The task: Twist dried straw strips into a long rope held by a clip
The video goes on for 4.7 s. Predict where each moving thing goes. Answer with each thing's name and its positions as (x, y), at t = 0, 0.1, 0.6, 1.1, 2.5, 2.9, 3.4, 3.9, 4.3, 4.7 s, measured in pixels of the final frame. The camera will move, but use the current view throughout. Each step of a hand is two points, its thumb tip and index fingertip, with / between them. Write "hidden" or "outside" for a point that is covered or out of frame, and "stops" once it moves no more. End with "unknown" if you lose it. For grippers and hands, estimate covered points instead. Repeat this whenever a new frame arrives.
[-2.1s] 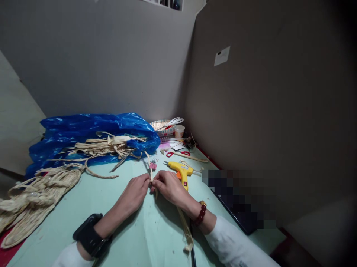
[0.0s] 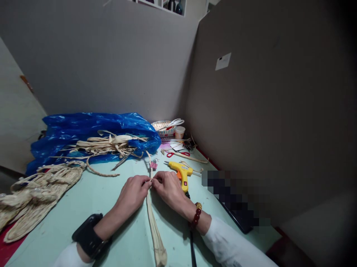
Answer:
dried straw strip: (194, 159) (194, 159) (194, 159) (194, 159) (173, 142) (167, 171) (160, 183) (159, 186) (157, 187) (156, 189)
left hand: (152, 182)/(151, 190) (150, 180)/(150, 189) (157, 179)/(150, 184) (152, 181)/(151, 186) (154, 181)/(151, 187) (155, 179)/(153, 183) (155, 179)/(153, 181) (157, 178)/(151, 180) stops
right hand: (155, 180)/(153, 185) (155, 180)/(154, 184) (156, 181)/(155, 187) (157, 185)/(154, 190) (184, 151)/(182, 154) (167, 172)/(170, 173) (162, 182)/(162, 185) (158, 181)/(158, 182) stops

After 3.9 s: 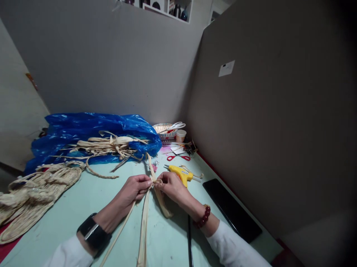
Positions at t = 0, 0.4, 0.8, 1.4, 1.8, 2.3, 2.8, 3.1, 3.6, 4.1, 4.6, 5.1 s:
dried straw strip: (158, 191) (156, 192) (155, 193) (156, 194) (156, 198) (156, 182) (159, 181) (175, 167) (207, 149) (253, 100) (192, 150) (192, 150)
right hand: (157, 185)/(158, 186) (156, 185)/(158, 184) (155, 186)/(157, 184) (157, 186)/(157, 182) (156, 185)/(158, 186) (158, 186)/(158, 186) (161, 184)/(158, 183) (181, 163)/(180, 163) (212, 143)/(212, 141) (245, 115)/(246, 112) (158, 173)/(159, 182) (169, 153)/(172, 156)

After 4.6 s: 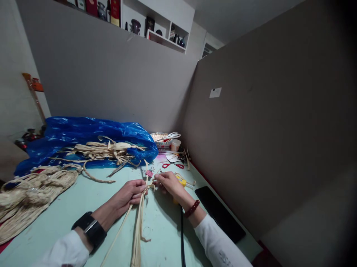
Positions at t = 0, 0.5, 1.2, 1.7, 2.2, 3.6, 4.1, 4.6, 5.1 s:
right hand: (155, 178)/(155, 187) (166, 160)/(169, 163) (191, 205)/(196, 219) (150, 175)/(152, 180) (159, 180)/(160, 189) (152, 191)/(154, 195) (151, 190)/(151, 195) (148, 188)/(146, 197) (151, 191)/(149, 194)

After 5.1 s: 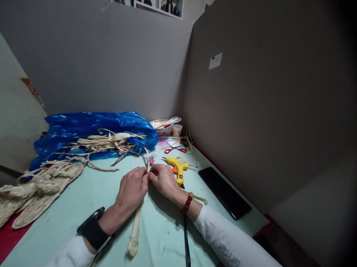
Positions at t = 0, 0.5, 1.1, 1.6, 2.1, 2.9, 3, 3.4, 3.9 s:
left hand: (146, 174)/(148, 179) (147, 185)/(153, 182) (150, 169)/(150, 175) (151, 180)/(143, 184) (139, 173)/(135, 176) (153, 174)/(148, 175) (153, 174)/(148, 175) (152, 176)/(150, 176) (153, 175)/(152, 175)

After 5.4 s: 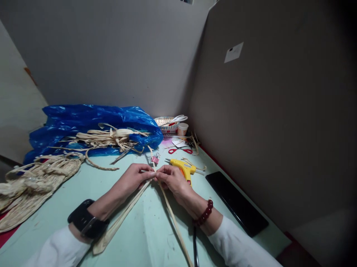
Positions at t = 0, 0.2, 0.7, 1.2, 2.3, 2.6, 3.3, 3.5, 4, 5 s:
twisted straw rope with loose strands: (155, 174) (156, 174) (152, 175) (153, 178) (147, 177) (148, 178) (148, 180) (148, 180) (150, 177) (153, 176)
left hand: (157, 172)/(156, 177) (162, 174)/(157, 178) (158, 176)/(153, 182) (154, 178)/(150, 185) (150, 183)/(144, 186) (152, 180)/(146, 185) (149, 183)/(146, 190) (147, 182)/(145, 192) (149, 182)/(152, 187) (159, 180)/(154, 184)
right hand: (155, 174)/(157, 178) (157, 174)/(157, 177) (159, 176)/(155, 181) (161, 178)/(159, 182) (149, 182)/(155, 194) (159, 168)/(157, 175) (154, 179)/(152, 185) (153, 180)/(151, 186) (154, 179)/(151, 184) (155, 177)/(153, 183)

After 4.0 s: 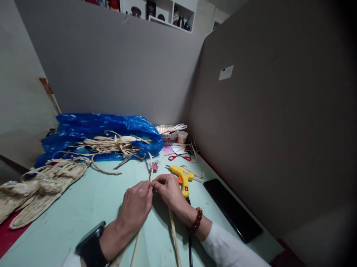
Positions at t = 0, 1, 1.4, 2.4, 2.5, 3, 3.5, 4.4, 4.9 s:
left hand: (150, 187)/(153, 191) (159, 184)/(154, 188) (153, 183)/(149, 187) (148, 189)/(146, 191) (150, 189)/(147, 190) (151, 189)/(144, 190) (152, 190)/(148, 194) (154, 190)/(155, 201) (152, 184)/(143, 195)
right hand: (154, 184)/(151, 189) (156, 181)/(154, 188) (159, 185)/(155, 190) (155, 195)/(150, 193) (155, 196)/(149, 194) (149, 188)/(152, 197) (152, 187)/(152, 192) (153, 184)/(152, 189) (153, 182)/(155, 187)

